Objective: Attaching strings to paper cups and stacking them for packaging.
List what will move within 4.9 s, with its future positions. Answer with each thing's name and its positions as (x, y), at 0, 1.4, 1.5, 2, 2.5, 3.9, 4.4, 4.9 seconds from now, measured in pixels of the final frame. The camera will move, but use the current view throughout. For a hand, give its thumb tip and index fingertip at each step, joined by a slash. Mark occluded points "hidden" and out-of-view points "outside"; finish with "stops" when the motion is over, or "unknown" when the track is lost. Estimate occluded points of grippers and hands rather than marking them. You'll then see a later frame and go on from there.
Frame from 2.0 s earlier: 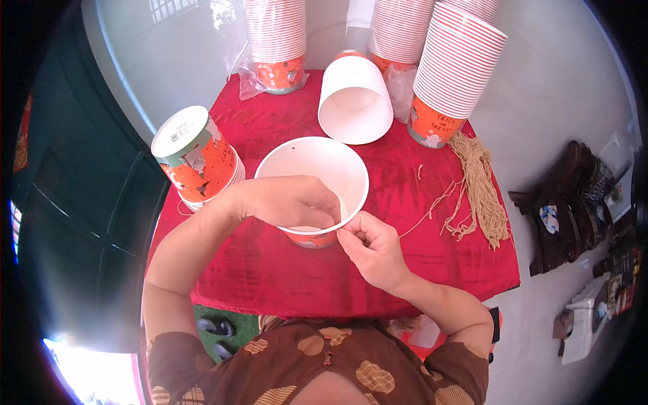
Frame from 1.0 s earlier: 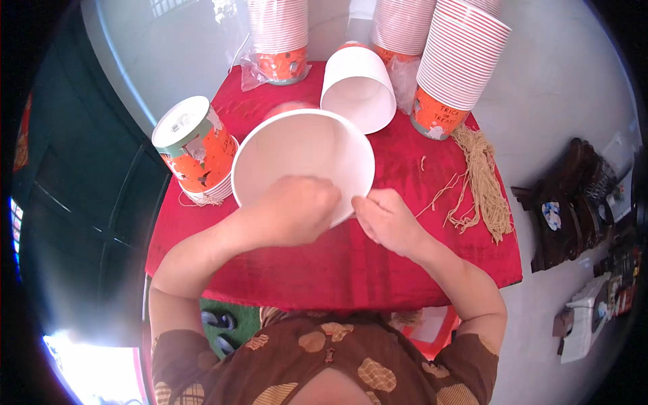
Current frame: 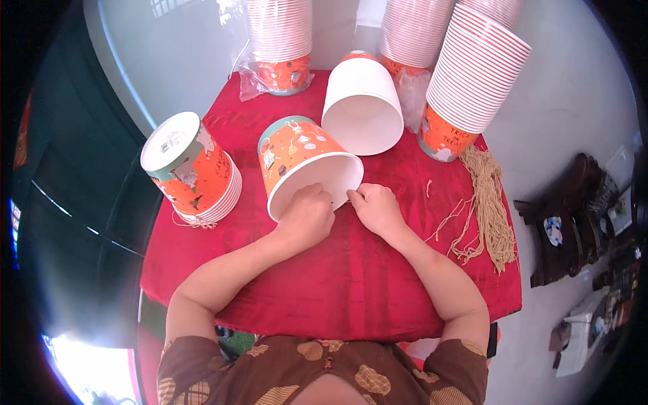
piece of tan twine: (431, 236) (423, 238) (420, 238) (403, 226) (408, 228) (412, 227) (411, 228) (407, 229)
left hand: (326, 209)/(321, 208) (331, 210)/(333, 205) (332, 211)/(332, 205) (337, 214)/(333, 208) (336, 212)/(335, 209) (334, 208)/(327, 206) (332, 210)/(327, 207) (332, 214)/(333, 208)
right hand: (349, 191)/(357, 202) (343, 218)/(347, 218) (341, 220)/(345, 220) (329, 229)/(337, 229) (351, 199)/(352, 194) (349, 205)/(350, 203) (343, 214)/(345, 210) (346, 200)/(345, 195)

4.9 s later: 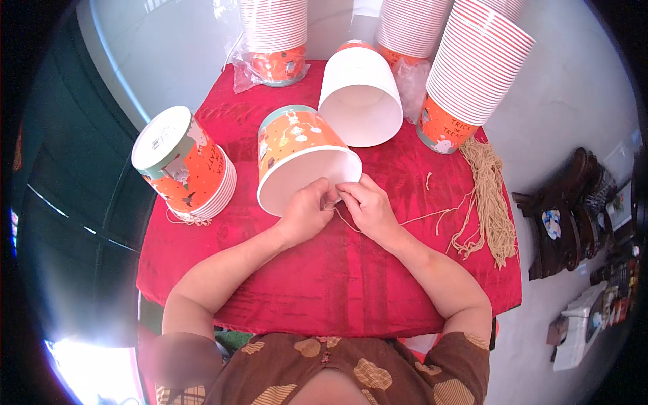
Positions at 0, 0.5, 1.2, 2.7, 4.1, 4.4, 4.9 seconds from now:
orange patterned paper cup: (305, 158) (309, 156) (308, 156) (302, 158) (295, 158) (288, 165) (295, 162)
left hand: (329, 207)/(330, 202) (333, 206)/(339, 197) (330, 201)/(322, 199) (319, 199)/(317, 198) (329, 203)/(325, 208) (331, 195)/(326, 199) (325, 200)/(326, 202)
right hand: (344, 194)/(342, 188) (345, 196)/(340, 188) (345, 195)/(336, 187) (341, 212)/(343, 207) (343, 209)/(341, 204) (342, 209)/(343, 206) (343, 211)/(344, 210)

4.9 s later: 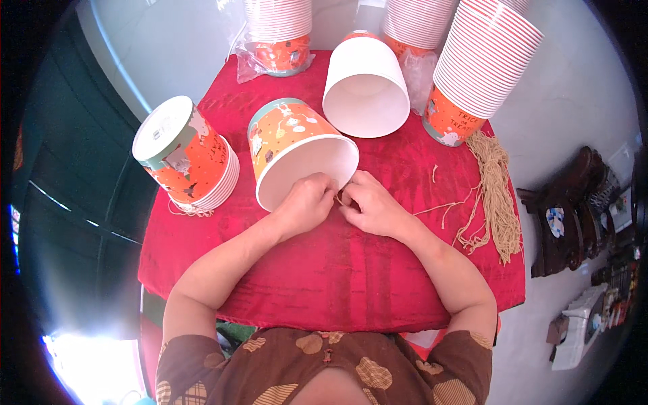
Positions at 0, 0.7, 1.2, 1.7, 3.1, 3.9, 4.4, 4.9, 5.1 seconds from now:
piece of tan twine: (417, 214) (416, 214) (409, 217) (404, 219) stops
right hand: (347, 203)/(348, 202) (352, 202)/(358, 198) (345, 197)/(353, 195) (345, 191)/(347, 182) (337, 187)/(339, 188) (337, 190)/(341, 185) (337, 192)/(338, 191) (337, 197)/(337, 196) (336, 194)/(335, 191)

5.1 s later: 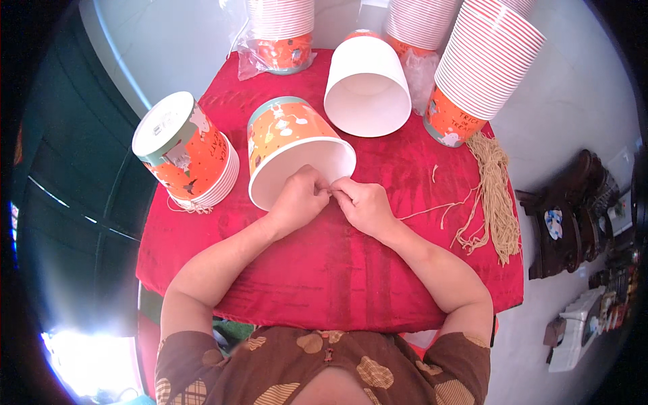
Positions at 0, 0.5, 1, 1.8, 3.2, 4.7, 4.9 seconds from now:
right hand: (336, 192)/(335, 190) (336, 191)/(336, 190) (336, 191)/(337, 191) (342, 200)/(343, 196) (347, 205)/(342, 198) (343, 198)/(338, 196) (347, 194)/(342, 191)

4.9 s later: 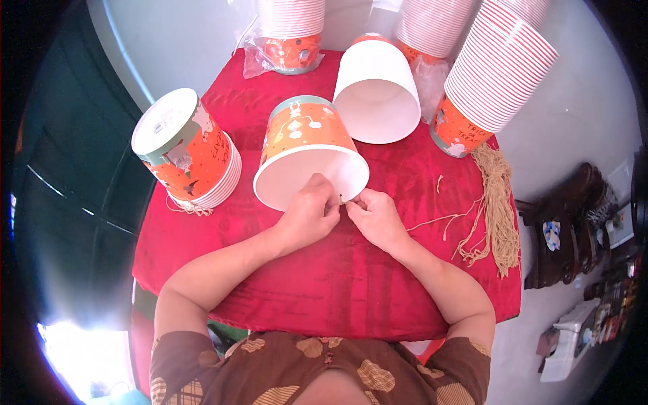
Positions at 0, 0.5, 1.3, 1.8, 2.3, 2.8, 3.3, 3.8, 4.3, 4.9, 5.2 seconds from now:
orange patterned paper cup: (309, 152) (314, 151) (311, 149) (311, 150) (307, 149) (307, 147) (308, 147) (312, 151) (312, 176) (296, 144) (295, 138)
piece of tan twine: (410, 229) (414, 228) (410, 229) (410, 229) (410, 229) (407, 230) (408, 229) (420, 226) (370, 165) (365, 177) (360, 190)
left hand: (333, 207)/(329, 205) (334, 214)/(331, 213) (335, 212)/(328, 212) (327, 204)/(324, 202) (330, 207)/(324, 207) (331, 200)/(323, 204) (332, 203)/(323, 205) (346, 238)/(330, 235) (278, 214)/(237, 182) (269, 176)/(280, 175) (271, 175)/(286, 181)
right hand: (350, 202)/(345, 198) (349, 206)/(340, 201) (343, 203)/(340, 200) (347, 206)/(342, 203) (347, 205)/(342, 206) (346, 205)/(345, 207) (344, 198)/(347, 206) (357, 184)/(364, 191) (376, 170)/(386, 181) (374, 196)/(386, 200) (373, 209)/(379, 209)

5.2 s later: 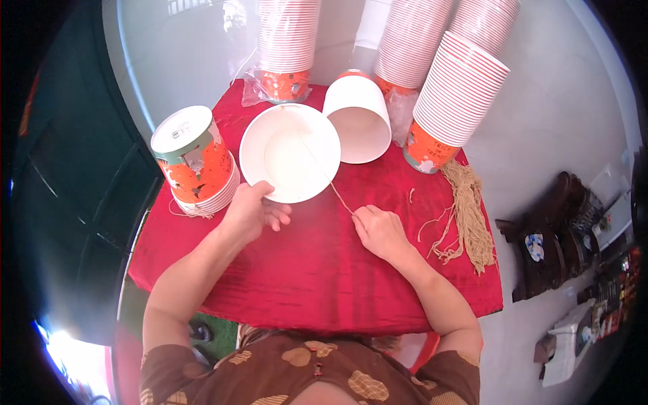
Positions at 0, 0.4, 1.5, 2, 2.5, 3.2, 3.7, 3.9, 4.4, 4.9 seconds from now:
orange patterned paper cup: (290, 153) (305, 154) (310, 155) (310, 155) (309, 163) (310, 171) (309, 170) (310, 170) (307, 171) (306, 175)
piece of tan twine: (342, 201) (371, 164) (348, 171) (341, 173) (355, 173) (357, 166) (357, 163) (358, 163) (354, 162) (364, 177)
left hand: (268, 185)/(280, 192) (260, 156)/(278, 183) (317, 231)/(310, 235) (278, 178)/(281, 174) (286, 182)/(288, 175) (297, 191)/(294, 179) (291, 188)/(288, 181) (292, 177)/(295, 172) (317, 193)/(327, 192) (315, 216)/(313, 217)
right hand: (354, 217)/(359, 217) (383, 174)/(373, 186) (331, 231)/(329, 215) (352, 210)/(352, 210) (350, 212)/(358, 216) (346, 212)/(352, 223) (342, 210)/(350, 221) (341, 208)/(348, 219) (331, 205)/(340, 210) (350, 223)/(353, 201)

